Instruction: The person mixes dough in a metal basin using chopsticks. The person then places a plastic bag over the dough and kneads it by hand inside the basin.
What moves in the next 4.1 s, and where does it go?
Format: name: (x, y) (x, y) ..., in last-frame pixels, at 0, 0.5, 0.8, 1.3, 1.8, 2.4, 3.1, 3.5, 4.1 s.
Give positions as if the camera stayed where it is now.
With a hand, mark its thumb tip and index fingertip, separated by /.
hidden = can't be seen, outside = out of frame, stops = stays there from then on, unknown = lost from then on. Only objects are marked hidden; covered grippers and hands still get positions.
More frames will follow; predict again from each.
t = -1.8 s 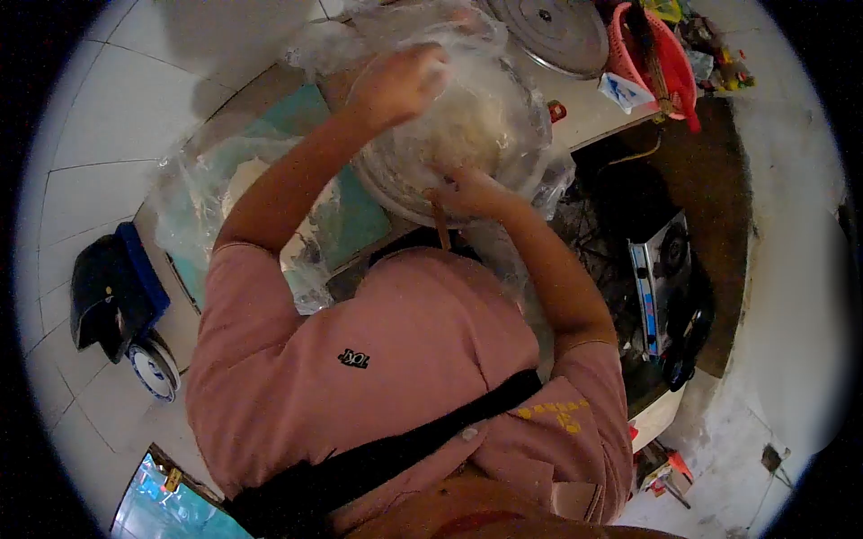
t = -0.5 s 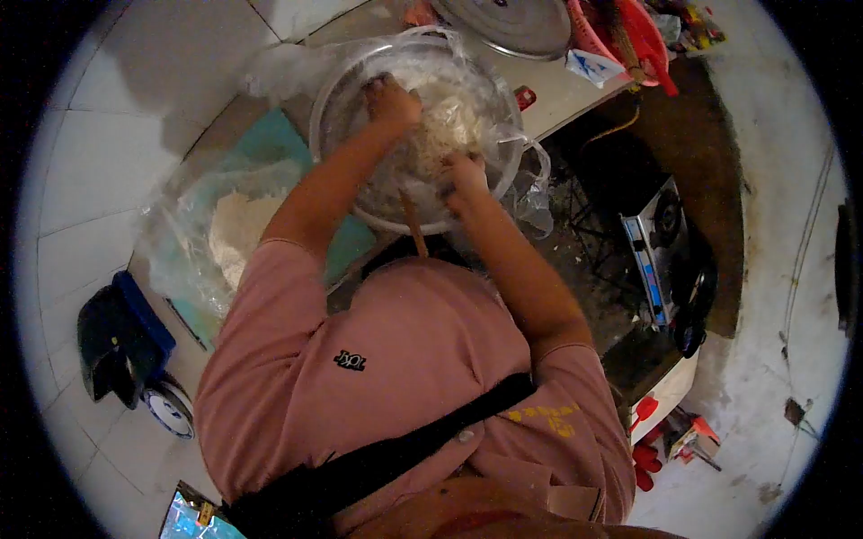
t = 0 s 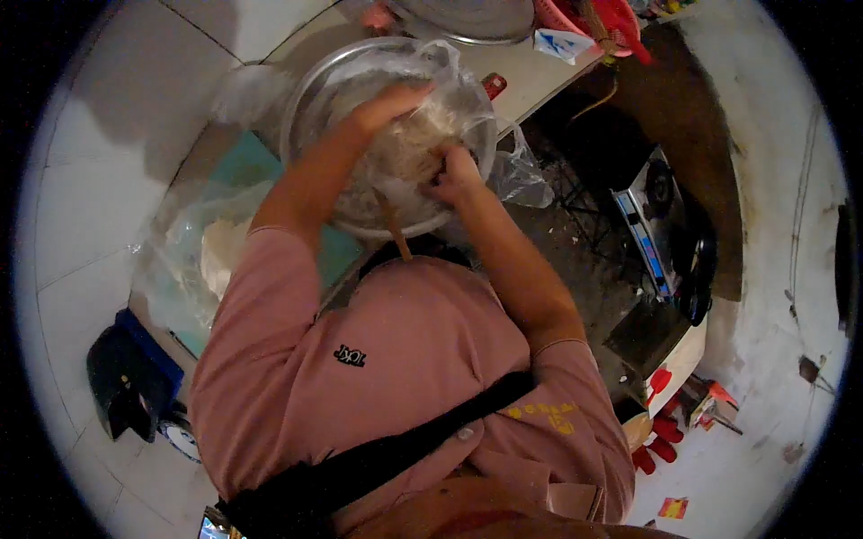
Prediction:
clear plastic bag: (425, 115) (426, 138) (433, 139) (417, 107) (415, 101) (416, 106) (419, 121) stops
lump of dough: (421, 139) (425, 150) (435, 150) (440, 137) (444, 140) (436, 137) (424, 148) (415, 141) (419, 150)
left hand: (429, 84)/(415, 97) (422, 91)/(424, 82) (445, 110)/(444, 89) (424, 168)/(436, 103) (445, 156)/(453, 102) (441, 141)/(449, 100) (424, 138)/(405, 96) (421, 156)/(399, 103) (402, 174)/(397, 111)
right hand: (428, 160)/(430, 147) (422, 118)/(424, 101) (446, 123)/(455, 107) (421, 197)/(427, 191) (449, 158)/(446, 145) (436, 145)/(445, 121) (428, 119)/(422, 95) (419, 126)/(419, 99) (428, 146)/(428, 112)

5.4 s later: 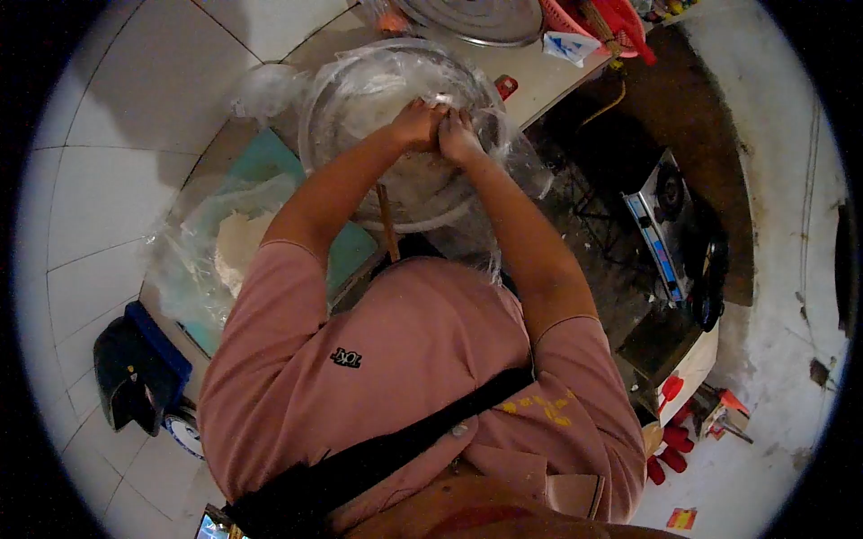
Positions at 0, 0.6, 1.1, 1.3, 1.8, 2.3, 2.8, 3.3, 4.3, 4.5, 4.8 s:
clear plastic bag: (411, 115) (419, 120) (414, 118) (415, 120) (442, 99) (480, 73) (407, 116) (410, 123) (410, 149) stops
lump of dough: (425, 146) (417, 145) (406, 147) (403, 163) (403, 163) (403, 163) (403, 163) (403, 163) (422, 139) stops
left hand: (440, 142)/(446, 111) (436, 127)/(441, 101) (409, 119)/(405, 107) (390, 134)/(388, 129) (397, 78)/(395, 70) (390, 15)/(392, 8) (328, 136)/(327, 123) (389, 121)/(383, 113) (395, 123)/(391, 119) (387, 119)/(380, 115) (390, 103)/(378, 100)
right hand: (441, 135)/(444, 119) (440, 115)/(444, 84) (435, 135)/(432, 115) (409, 205)/(412, 186) (517, 77)/(520, 72) (594, 60)/(594, 51) (471, 187)/(463, 174) (466, 136)/(479, 105) (476, 153)/(471, 136) (463, 155)/(454, 139) (469, 159)/(462, 145)

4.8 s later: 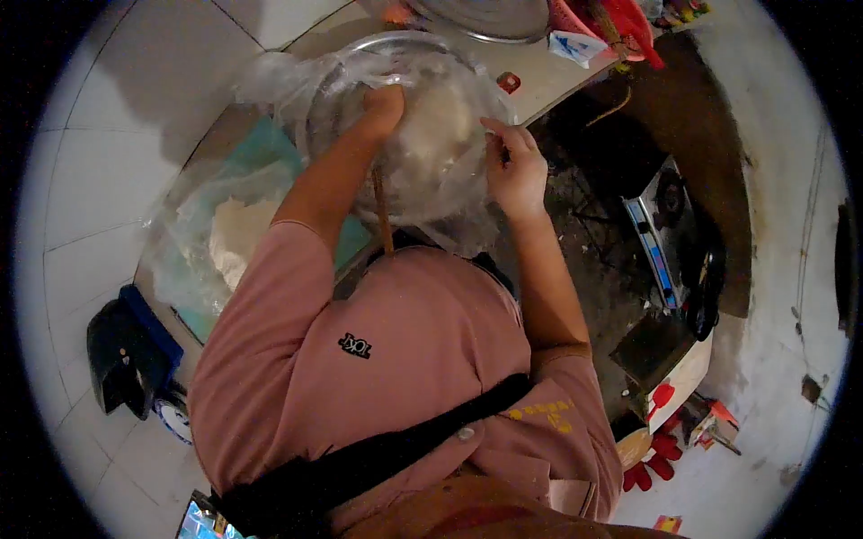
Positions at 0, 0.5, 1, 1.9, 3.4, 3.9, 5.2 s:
clear plastic bag: (429, 132) (445, 135) (431, 151) (422, 137) (416, 126) (416, 124) (415, 143)
lump of dough: (437, 124) (437, 133) (438, 142) (431, 143) (419, 137) (423, 137) (443, 158)
wooden chopsticks: (382, 209) (382, 209) (382, 209) (382, 209) (382, 209) (382, 209) (343, 170)
left hand: (412, 89)/(399, 85) (420, 86)/(414, 79) (461, 136)/(457, 88) (441, 179)/(461, 124) (416, 63)/(413, 65) (400, 100)/(400, 89) (322, 172)/(312, 165)
right hand: (496, 140)/(490, 125) (553, 147)/(555, 133) (527, 178)/(532, 158) (520, 165)/(522, 141) (413, 126)/(436, 95) (406, 149)/(414, 111) (448, 167)/(441, 159)

